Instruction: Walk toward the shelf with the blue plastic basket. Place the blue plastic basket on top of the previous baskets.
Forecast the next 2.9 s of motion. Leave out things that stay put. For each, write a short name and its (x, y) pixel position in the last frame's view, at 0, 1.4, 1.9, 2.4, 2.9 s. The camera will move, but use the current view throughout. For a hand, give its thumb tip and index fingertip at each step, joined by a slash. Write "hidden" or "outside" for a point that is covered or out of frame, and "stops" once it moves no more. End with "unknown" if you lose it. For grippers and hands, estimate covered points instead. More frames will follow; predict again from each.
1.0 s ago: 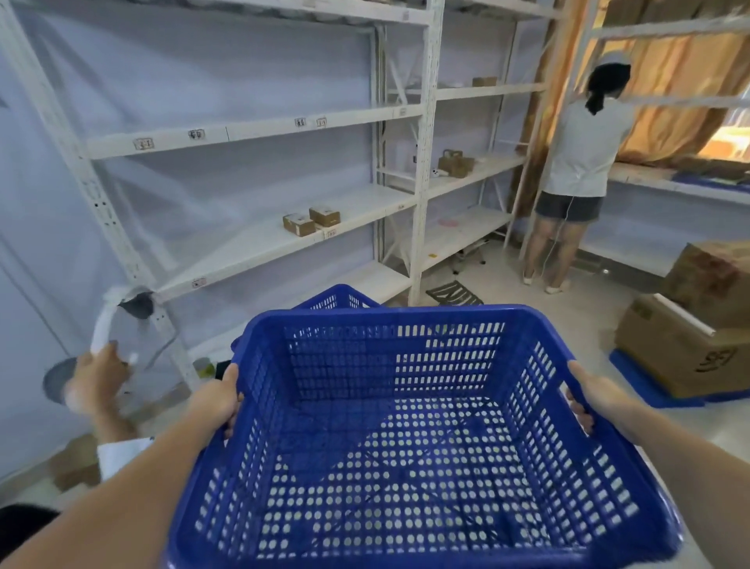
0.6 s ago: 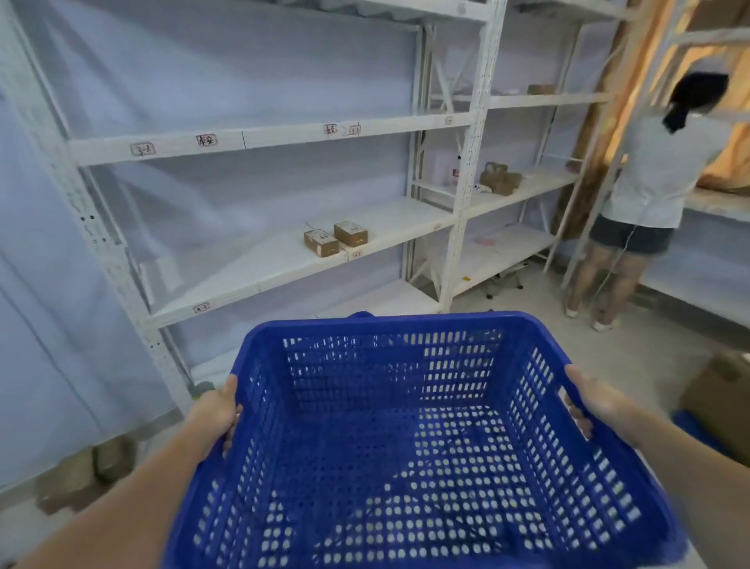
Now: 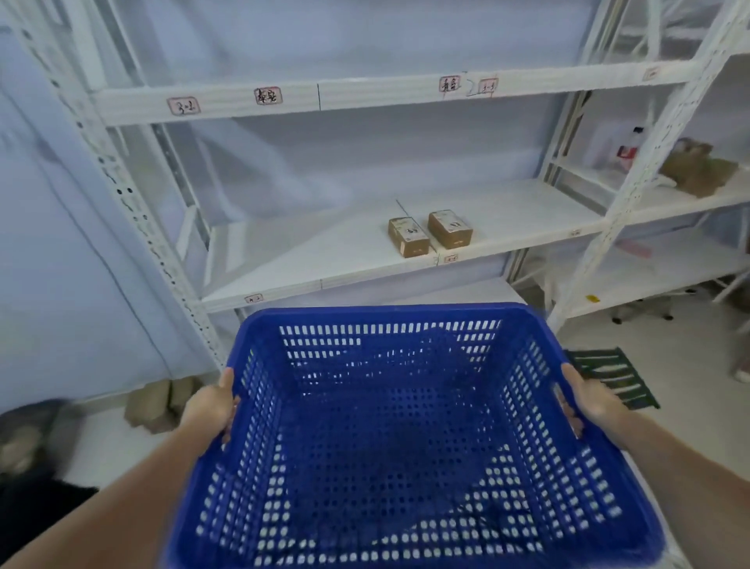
blue plastic basket: (404, 436) (402, 367) (394, 353) stops
left hand: (227, 368)/(235, 416) (252, 349)/(263, 389) (252, 335)/(262, 370) stops
right hand: (565, 364)/(565, 409) (493, 292)/(498, 322) (483, 281)/(489, 308) (483, 281)/(488, 307) (487, 286)/(491, 314)

